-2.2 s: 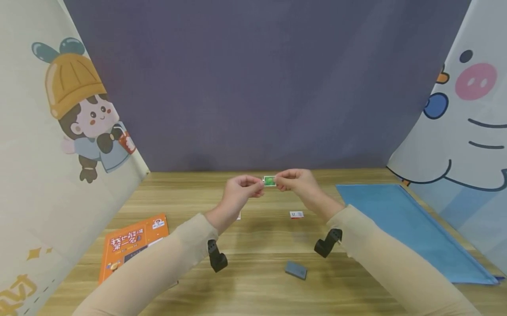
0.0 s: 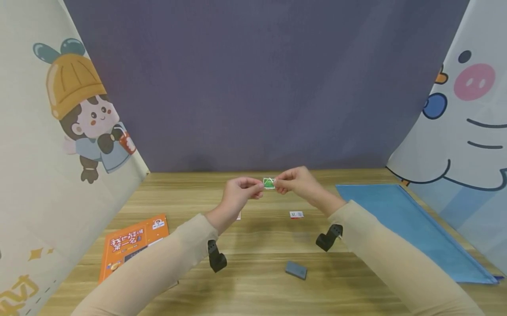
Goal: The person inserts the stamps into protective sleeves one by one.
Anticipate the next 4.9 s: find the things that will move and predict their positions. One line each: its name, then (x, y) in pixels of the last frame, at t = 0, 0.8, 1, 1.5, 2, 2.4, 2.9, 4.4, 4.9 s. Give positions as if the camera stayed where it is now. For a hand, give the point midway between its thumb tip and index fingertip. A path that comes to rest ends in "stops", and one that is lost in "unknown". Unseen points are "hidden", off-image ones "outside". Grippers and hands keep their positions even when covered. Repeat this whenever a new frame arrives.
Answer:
green stamp in clear sleeve: (269, 183) (267, 183) (268, 183) (273, 185) (271, 191) (269, 196) (268, 202) (263, 221) (264, 220)
left hand: (265, 185) (263, 186) (265, 185) (270, 186) (267, 193) (267, 198) (264, 205) (261, 223) (281, 229)
right hand: (276, 184) (274, 179) (274, 181) (277, 185) (276, 192) (275, 198) (274, 204) (269, 222) (290, 205)

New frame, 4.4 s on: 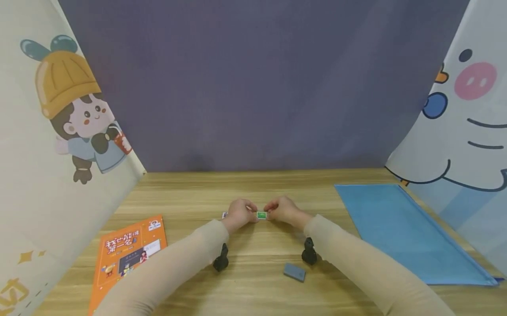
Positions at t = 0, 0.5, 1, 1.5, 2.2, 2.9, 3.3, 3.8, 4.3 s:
white and red stamp: (298, 207) (298, 207) (296, 210) (298, 211) (297, 206) (295, 184) (291, 172) (283, 162) (279, 160)
clear plastic sleeve: hidden hidden hidden (297, 232) (299, 230) (292, 200) (279, 181) (266, 165) (260, 163)
left hand: (260, 218) (280, 222) (301, 233) (301, 238) (304, 232) (294, 202) (280, 180) (269, 172) (264, 170)
right hand: (268, 216) (288, 198) (300, 210) (301, 215) (301, 206) (299, 183) (295, 172) (289, 164) (284, 161)

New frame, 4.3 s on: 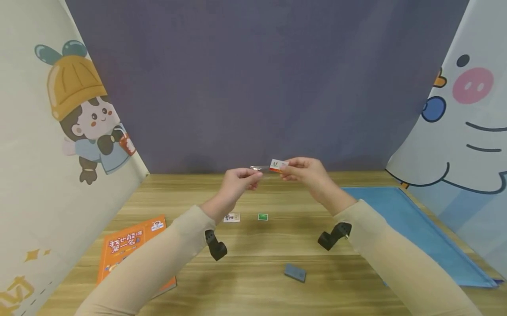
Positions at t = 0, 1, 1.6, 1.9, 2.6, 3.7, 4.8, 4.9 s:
white and red stamp: (279, 166) (274, 170) (273, 173) (272, 175) (271, 174) (265, 179) stops
clear plastic sleeve: (261, 169) (259, 168) (261, 171) (262, 173) stops
right hand: (284, 167) (280, 172) (278, 175) (278, 176) (277, 176) (270, 180) stops

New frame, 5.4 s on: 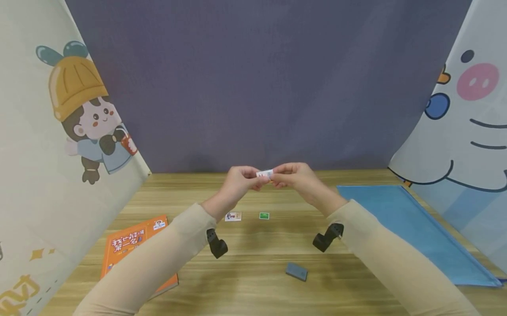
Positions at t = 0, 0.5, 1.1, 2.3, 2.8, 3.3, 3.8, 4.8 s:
white and red stamp: (265, 176) (267, 176) (274, 171) (269, 175) (270, 175) (280, 180) (291, 190) (298, 213)
clear plastic sleeve: (265, 176) (266, 176) (273, 171) (269, 175) (270, 175) (280, 180) (291, 190) (298, 213)
left hand: (269, 179) (269, 178) (269, 172) (266, 175) (267, 176) (279, 180) (289, 193) (297, 216)
right hand: (273, 176) (275, 177) (280, 171) (276, 175) (278, 172) (288, 178) (299, 189) (307, 214)

